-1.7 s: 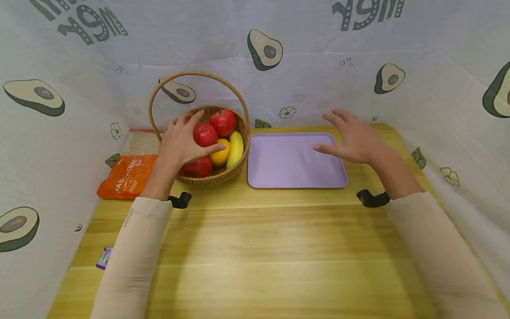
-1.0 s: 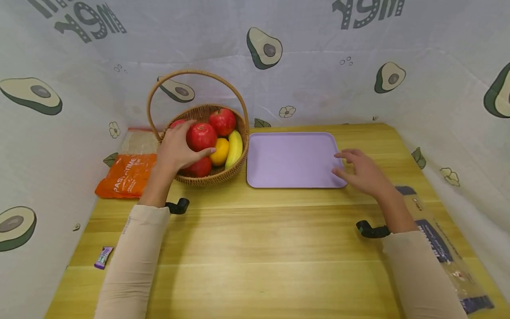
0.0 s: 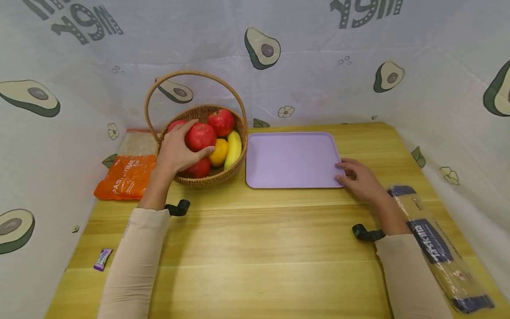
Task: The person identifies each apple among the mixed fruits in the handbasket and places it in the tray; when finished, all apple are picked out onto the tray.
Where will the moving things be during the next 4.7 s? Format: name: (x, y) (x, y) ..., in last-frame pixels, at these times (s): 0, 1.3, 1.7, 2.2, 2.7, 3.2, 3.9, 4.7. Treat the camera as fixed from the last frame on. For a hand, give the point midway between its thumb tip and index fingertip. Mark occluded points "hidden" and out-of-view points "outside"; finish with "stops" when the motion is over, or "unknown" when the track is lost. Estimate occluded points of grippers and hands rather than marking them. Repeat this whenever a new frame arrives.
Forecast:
red apple: (202, 138) (208, 136) (216, 133) (246, 132) (274, 133) (277, 138) (271, 139) (272, 138)
left hand: (213, 132) (218, 133) (232, 129) (258, 127) (285, 129) (288, 135) (281, 134) (294, 139)

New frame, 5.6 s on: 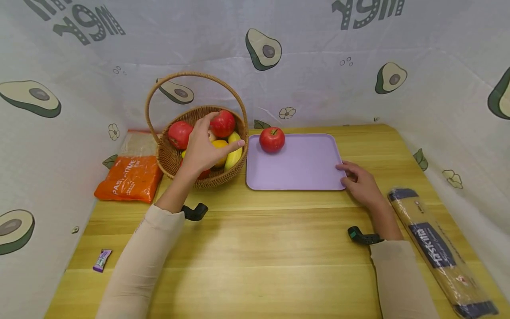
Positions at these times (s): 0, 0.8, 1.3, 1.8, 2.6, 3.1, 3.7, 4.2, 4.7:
red apple: (222, 123) (222, 123) (221, 121) (222, 122) (222, 125) (221, 127) (218, 130) (234, 132) (259, 133)
left hand: (239, 126) (233, 115) (232, 115) (232, 120) (231, 124) (232, 124) (232, 126) (244, 127) (272, 127)

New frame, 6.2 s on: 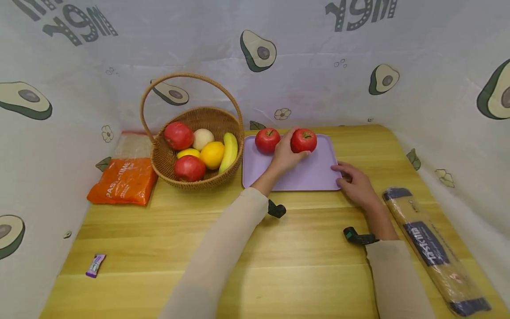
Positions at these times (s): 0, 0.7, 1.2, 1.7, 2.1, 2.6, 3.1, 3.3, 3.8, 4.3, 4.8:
left hand: (313, 138) (312, 137) (316, 140) (257, 135) (217, 133) (202, 128) (199, 128) (198, 128) (196, 128) (195, 135) (199, 135)

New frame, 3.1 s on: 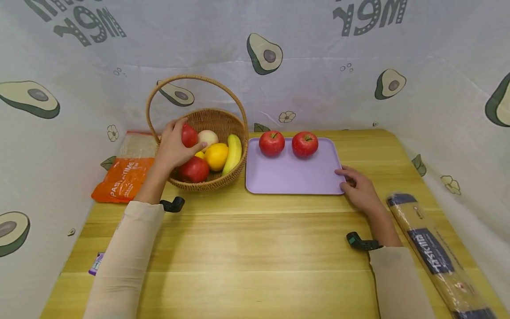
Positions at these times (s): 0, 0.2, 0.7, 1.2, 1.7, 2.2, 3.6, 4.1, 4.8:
red apple: (186, 136) (186, 136) (187, 135) (187, 137) (191, 139) (194, 140) (273, 154) (278, 161) (273, 168)
left hand: (203, 129) (202, 129) (200, 129) (199, 136) (204, 137) (207, 136) (285, 150) (289, 159) (284, 166)

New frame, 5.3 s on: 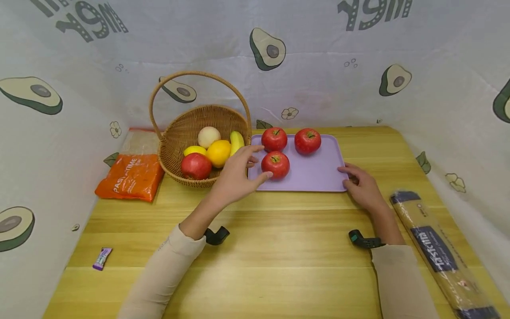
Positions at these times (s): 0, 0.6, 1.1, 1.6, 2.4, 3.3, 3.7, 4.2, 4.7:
red apple: (196, 166) (196, 166) (196, 166) (198, 165) (199, 164) (200, 161) (200, 156) (208, 147) (233, 142)
left hand: (276, 161) (222, 150) (213, 154) (214, 156) (217, 161) (213, 161) (214, 154) (223, 143) (249, 137)

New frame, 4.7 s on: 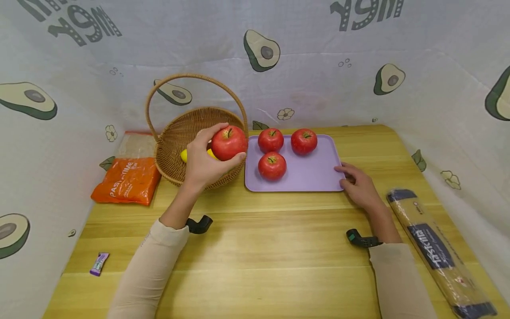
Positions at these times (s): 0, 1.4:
red apple: (229, 144) (313, 163)
left hand: (244, 139) (324, 159)

